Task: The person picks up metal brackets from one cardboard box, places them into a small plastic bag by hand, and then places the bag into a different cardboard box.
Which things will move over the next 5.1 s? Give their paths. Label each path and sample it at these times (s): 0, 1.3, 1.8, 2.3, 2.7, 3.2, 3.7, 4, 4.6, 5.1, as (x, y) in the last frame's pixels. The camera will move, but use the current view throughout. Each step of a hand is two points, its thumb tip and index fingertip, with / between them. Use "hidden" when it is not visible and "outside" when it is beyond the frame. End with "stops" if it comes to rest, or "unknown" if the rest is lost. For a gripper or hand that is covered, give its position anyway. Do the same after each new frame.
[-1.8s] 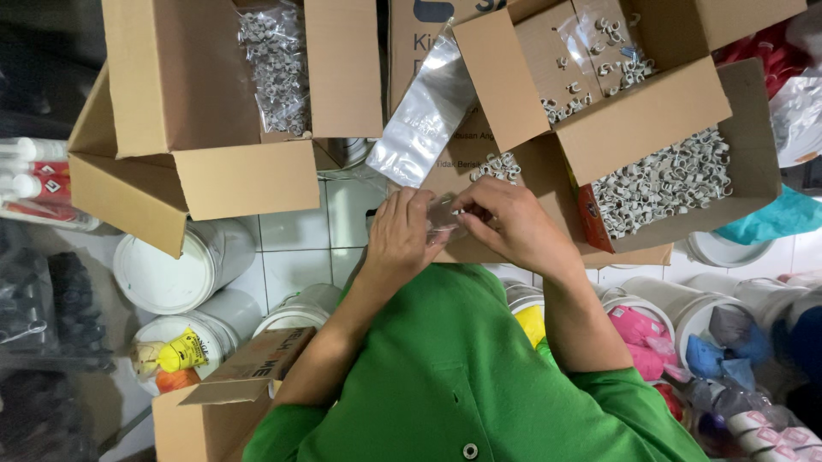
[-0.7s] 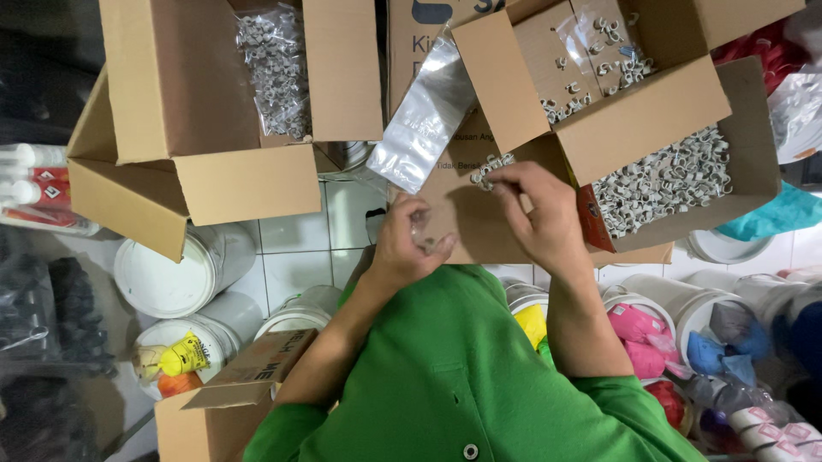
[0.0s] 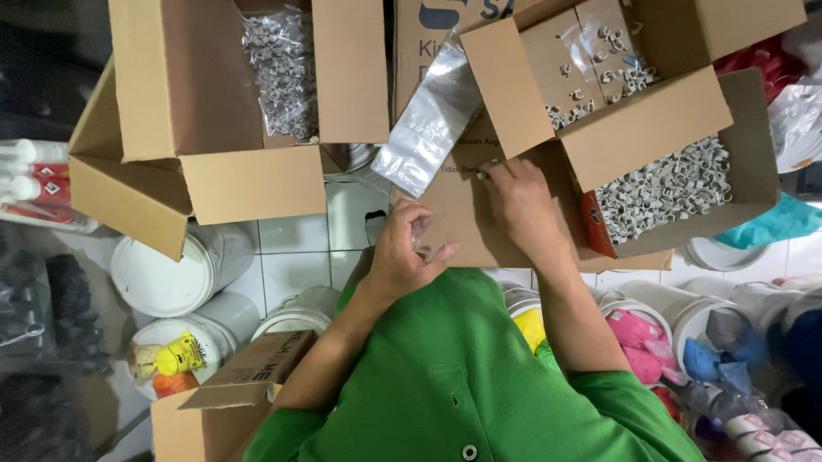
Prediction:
small clear plastic bag: (424, 239) (432, 225) (436, 227) (445, 218) (446, 221) (415, 237) (421, 232) (429, 230) (436, 228) (439, 229)
small grey bracket: hidden hidden (489, 176) (460, 209) (446, 219) hidden hidden hidden hidden hidden
left hand: (455, 246)/(427, 210) (445, 228)/(421, 199) (450, 228)/(427, 196) (452, 232)/(433, 195) (452, 230)/(435, 195) (446, 241)/(415, 204) (452, 240)/(422, 204) (454, 241)/(428, 205) (457, 238)/(433, 204) (459, 235)/(434, 203)
right hand: (488, 184)/(485, 172) (484, 165)/(482, 156) (490, 171)/(487, 166) (464, 211)/(460, 194) (471, 217)/(457, 198) (510, 193)/(510, 176) (494, 182)/(498, 156) (494, 177)/(492, 164) (505, 180)/(507, 169) (486, 183)/(487, 174)

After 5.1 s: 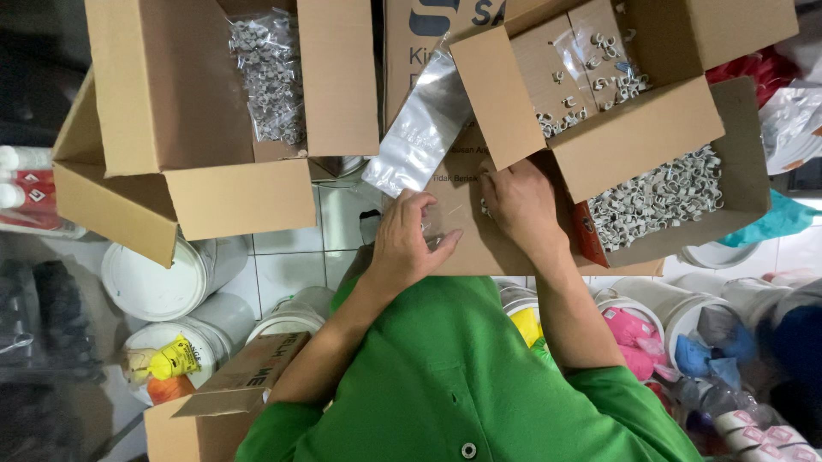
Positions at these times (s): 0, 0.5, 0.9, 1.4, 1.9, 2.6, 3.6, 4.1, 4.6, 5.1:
small grey bracket: hidden (486, 189) (458, 211) hidden hidden hidden hidden hidden hidden hidden
small grey bracket: hidden hidden hidden hidden hidden (496, 185) (442, 215) hidden hidden hidden
right hand: (484, 179)/(484, 170) (477, 192)/(483, 183) (459, 217)/(458, 202) (494, 210)/(494, 183) (485, 196)/(488, 184) (502, 189)/(497, 178) (503, 187)/(499, 169) (481, 193)/(475, 171) (470, 192)/(471, 178) (476, 197)/(483, 184)

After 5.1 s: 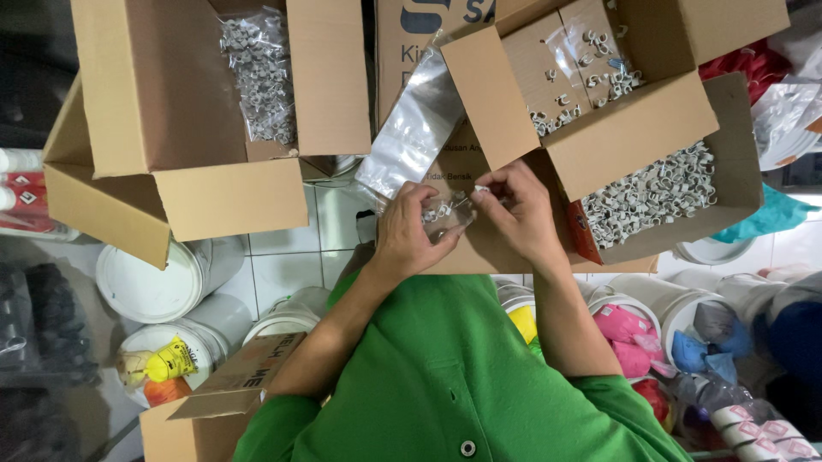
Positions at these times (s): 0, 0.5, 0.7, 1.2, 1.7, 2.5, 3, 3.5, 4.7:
small grey bracket: (480, 190) (448, 206) hidden hidden hidden hidden hidden hidden hidden
small grey bracket: hidden hidden hidden hidden hidden (488, 189) (458, 196) (475, 183) (455, 200)
right hand: (476, 195)/(483, 182) (471, 209)/(462, 193) (499, 188)/(487, 179) (491, 201)/(491, 188) (489, 202)/(486, 190) (494, 196)/(493, 184) (469, 214)/(457, 193) (477, 192)/(478, 181) (457, 196)/(459, 189)

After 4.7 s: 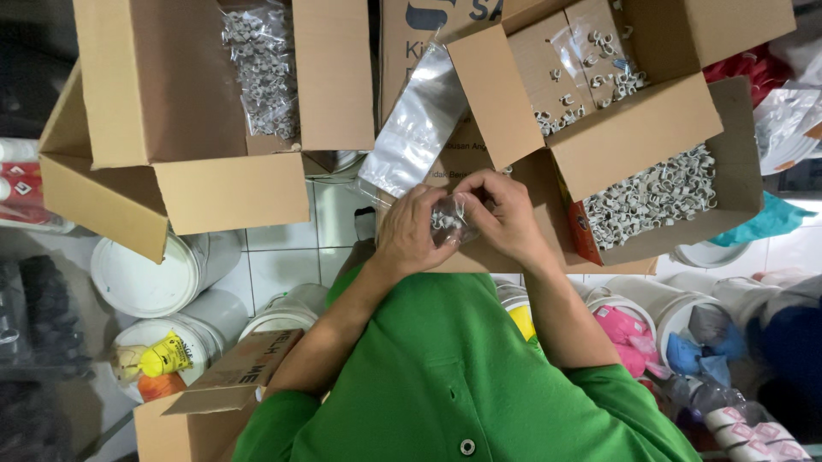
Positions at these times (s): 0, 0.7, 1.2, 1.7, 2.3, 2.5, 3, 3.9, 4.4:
small grey bracket: hidden hidden hidden (490, 194) (448, 214) hidden hidden hidden hidden
left hand: (455, 235)/(440, 190) (454, 230)/(439, 192) (456, 230)/(441, 192) (457, 231)/(439, 192) (457, 231)/(438, 194) (456, 231)/(438, 194) (455, 233)/(439, 194) (468, 265)/(439, 202) (450, 224)/(452, 218)
right hand: (458, 197)/(461, 191) (490, 196)/(490, 181) (507, 181)/(506, 160) (490, 201)/(491, 186) (523, 197)/(512, 185) (506, 202)/(508, 193) (495, 204)/(501, 197) (474, 229)/(472, 216) (471, 226)/(472, 217)

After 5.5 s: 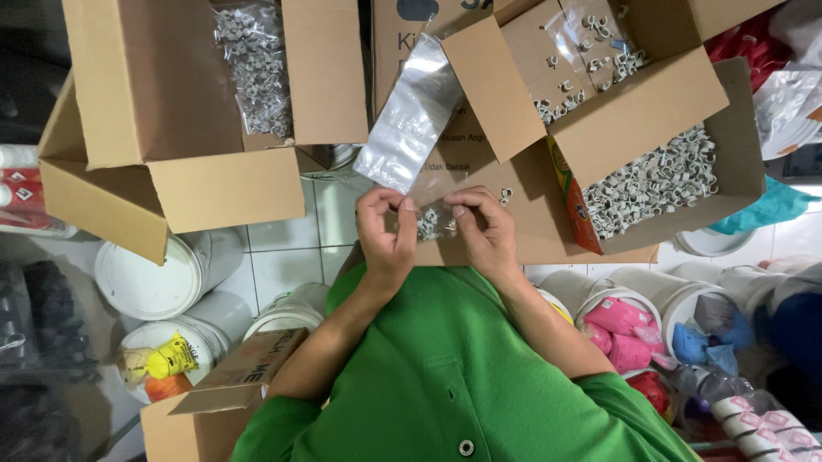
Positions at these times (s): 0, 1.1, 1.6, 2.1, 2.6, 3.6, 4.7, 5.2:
small clear plastic bag: (434, 221) (439, 220) (428, 225) (433, 219) (438, 196) (430, 214) (279, 62) outside
left hand: (411, 205)/(394, 191) (421, 216)/(426, 207) (409, 208)/(399, 183) (415, 216)/(419, 192) (418, 213)/(423, 192) (421, 229)/(420, 205) (127, 74)/(72, 11) (108, 57)/outside
right hand: (458, 210)/(450, 202) (462, 214)/(465, 214) (455, 207)/(473, 204) (457, 211)/(451, 206) (449, 215)/(449, 189) (431, 230)/(435, 207) (264, 61)/(282, 20) outside

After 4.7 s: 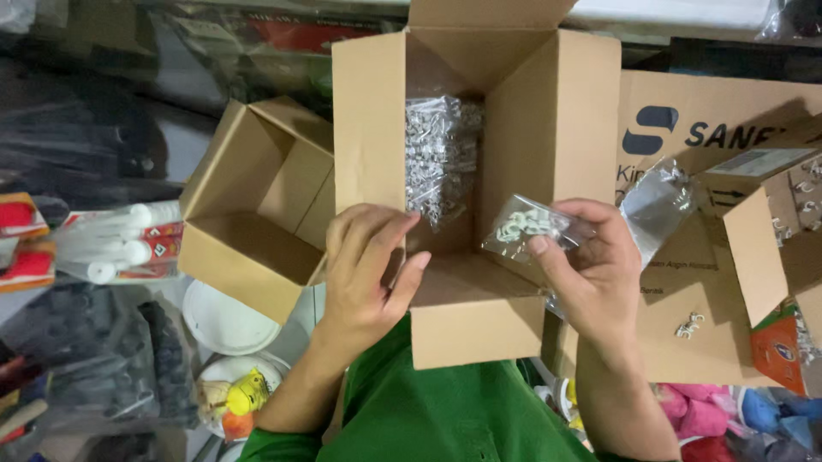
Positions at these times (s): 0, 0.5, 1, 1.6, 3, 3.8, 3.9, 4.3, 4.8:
small clear plastic bag: (529, 230) (427, 121) (401, 120) stops
left hand: (425, 254)/(411, 213) (371, 214)/(367, 160) (356, 202)/(354, 157) (356, 200)/(354, 158) (412, 280)/(412, 254) (568, 319)/(537, 271) (569, 311)/(538, 261) (581, 289)/(552, 239) (579, 267)/(549, 226)
right hand: (536, 242)/(559, 208) (428, 127)/(431, 97) (394, 126)/(398, 117) (396, 123)/(402, 114) (564, 306)/(562, 272) (606, 316)/(618, 291) (601, 315)/(616, 288) (612, 305)/(610, 291) (625, 309)/(624, 296)

